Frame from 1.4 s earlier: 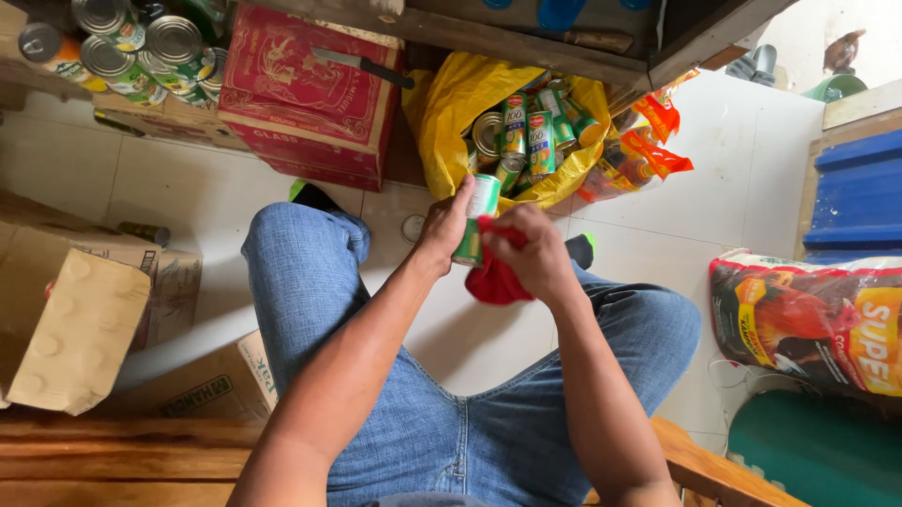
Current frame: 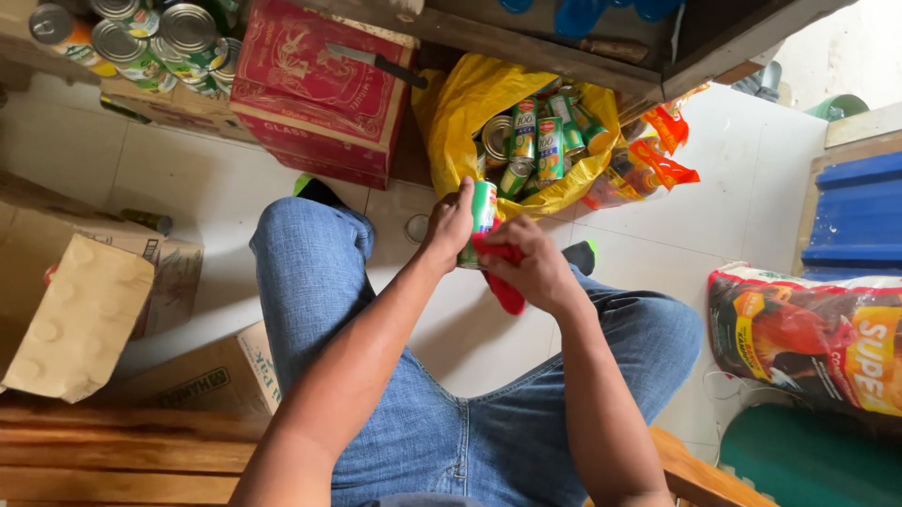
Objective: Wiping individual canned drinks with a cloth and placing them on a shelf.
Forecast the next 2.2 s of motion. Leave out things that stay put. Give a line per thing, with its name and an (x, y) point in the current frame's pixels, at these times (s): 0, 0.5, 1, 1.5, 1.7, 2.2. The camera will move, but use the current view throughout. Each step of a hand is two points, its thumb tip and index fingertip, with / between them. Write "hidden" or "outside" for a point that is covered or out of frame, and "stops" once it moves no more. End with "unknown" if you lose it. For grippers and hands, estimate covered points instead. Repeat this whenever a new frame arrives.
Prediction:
green drink can: (479, 223) (479, 232) (486, 239) (493, 244) (476, 224) (476, 218)
red cloth: (500, 270) (505, 258) (518, 244) (536, 229) (539, 231) (489, 243)
left hand: (480, 173)/(481, 205) (473, 169)/(474, 197) (490, 162)/(494, 184) (501, 188)/(501, 208) (483, 185)/(473, 197) (479, 183)/(482, 196)
right hand: (489, 260)/(490, 239) (492, 240)/(497, 217) (506, 224)/(509, 207) (530, 198)/(543, 182) (570, 186)/(582, 179) (487, 211)/(492, 201)

